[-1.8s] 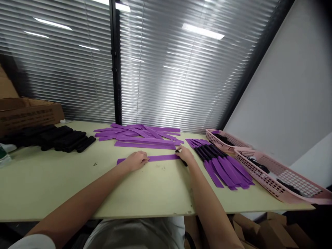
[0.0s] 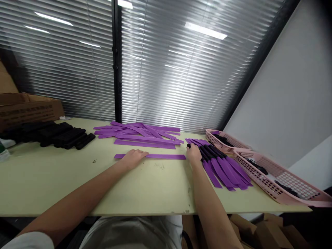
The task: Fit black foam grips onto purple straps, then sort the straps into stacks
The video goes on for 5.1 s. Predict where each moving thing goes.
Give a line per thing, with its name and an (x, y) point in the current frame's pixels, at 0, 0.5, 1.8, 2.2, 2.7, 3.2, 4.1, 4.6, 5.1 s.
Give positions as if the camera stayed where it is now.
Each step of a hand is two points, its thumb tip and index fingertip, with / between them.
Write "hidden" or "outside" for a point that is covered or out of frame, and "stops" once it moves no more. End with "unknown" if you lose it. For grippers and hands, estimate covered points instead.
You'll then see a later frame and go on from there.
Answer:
purple strap: (150, 156) (145, 155) (158, 156) (155, 156) (139, 153) stops
black foam grip: (189, 147) (190, 144) (155, 149) (157, 149) (162, 147) (164, 146) (165, 146) (165, 146) (166, 144)
left hand: (138, 157)/(148, 155) (138, 153)/(143, 151) (141, 154)/(142, 147) (140, 152)/(140, 144) (123, 145)/(120, 137) (126, 145)/(122, 134) (150, 165)/(152, 156) (149, 159)/(150, 149) (147, 160)/(148, 154)
right hand: (188, 147)/(190, 145) (188, 143)/(191, 141) (154, 150)/(154, 140) (155, 152)/(157, 139) (160, 150)/(161, 138) (162, 147)/(164, 137) (162, 147)/(164, 137) (163, 148)/(164, 137) (164, 146)/(166, 135)

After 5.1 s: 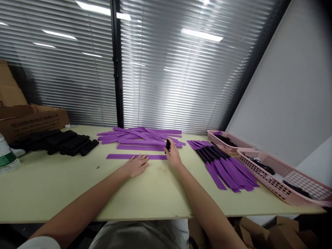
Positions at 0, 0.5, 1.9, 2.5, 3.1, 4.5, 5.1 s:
purple strap: (140, 157) (145, 157) (157, 158) (161, 158) (163, 158) (167, 159) (154, 159)
left hand: (149, 164)/(150, 157) (149, 160)/(149, 149) (149, 160)/(148, 156) (146, 155)/(143, 161) (145, 152)/(142, 160) (143, 152)/(138, 159) (145, 154)/(140, 160)
right hand: (166, 149)/(167, 138) (166, 150)/(167, 139) (167, 148)/(170, 138) (168, 148)/(170, 137) (166, 150)/(168, 140) (171, 151)/(168, 141) (175, 151)/(171, 141)

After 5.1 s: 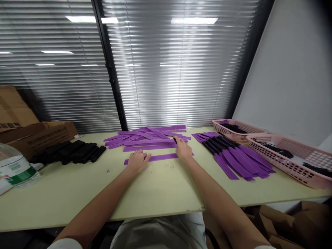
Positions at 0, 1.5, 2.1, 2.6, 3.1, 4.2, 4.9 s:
purple strap: (160, 158) (152, 157) (158, 156) (163, 156) (146, 158) (138, 157) (138, 157)
black foam grip: (176, 142) (172, 144) (174, 144) (174, 145) (171, 149) (172, 145) (171, 146)
right hand: (180, 147)/(174, 137) (169, 143)/(174, 135) (172, 142)/(176, 136) (173, 144)/(172, 136) (170, 147)/(169, 138) (170, 142)/(173, 136) (169, 144)/(172, 137)

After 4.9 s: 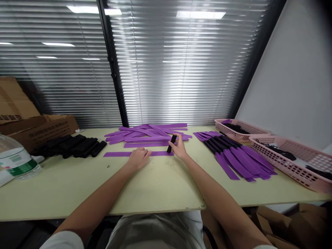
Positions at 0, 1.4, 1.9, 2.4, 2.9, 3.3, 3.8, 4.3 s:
purple strap: (139, 154) (143, 153) (148, 153) (154, 153) (165, 152) (155, 152) (168, 151) (158, 153)
right hand: (170, 141)/(173, 135) (172, 144)/(169, 137) (169, 144)/(170, 136) (166, 143)/(170, 136) (173, 145)/(170, 138) (168, 144)/(169, 136) (177, 144)/(173, 138) (179, 143)/(174, 136)

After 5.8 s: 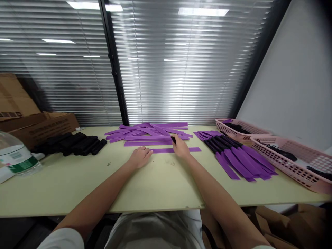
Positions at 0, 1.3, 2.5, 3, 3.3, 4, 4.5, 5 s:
purple strap: (168, 150) (159, 156) (148, 161) (159, 157) (154, 159) (148, 160) (159, 159) (154, 162)
black foam grip: (174, 141) (176, 139) (163, 148) (176, 140) (170, 145) (167, 149) (174, 144) (178, 144)
right hand: (174, 143)/(171, 136) (178, 143)/(176, 136) (162, 145)/(163, 137) (174, 141)/(175, 134) (168, 143)/(171, 136) (165, 145)/(169, 140) (172, 143)/(172, 137) (177, 141)/(181, 136)

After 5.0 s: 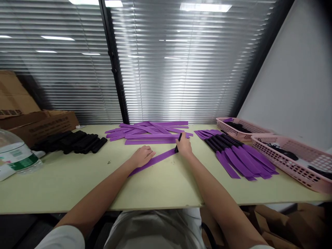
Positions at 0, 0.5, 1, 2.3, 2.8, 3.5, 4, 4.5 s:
purple strap: (155, 160) (150, 161) (155, 151) (161, 152) (161, 152) (162, 153) (162, 152) (162, 149)
black foam grip: (178, 142) (170, 147) (176, 141) (163, 149) (158, 151) (147, 153) (148, 151) (147, 149)
left hand: (155, 152)/(151, 159) (158, 155)/(156, 159) (157, 157)/(158, 151) (156, 156)/(155, 146) (150, 154)/(156, 149) (148, 154)/(148, 154) (146, 153)/(149, 150) (145, 151)/(149, 147)
right hand: (178, 140)/(181, 135) (167, 143)/(172, 138) (174, 140)/(176, 133) (166, 153)/(165, 149) (160, 155)/(159, 141) (165, 152)/(165, 152) (164, 153)/(165, 152) (168, 146)/(167, 147)

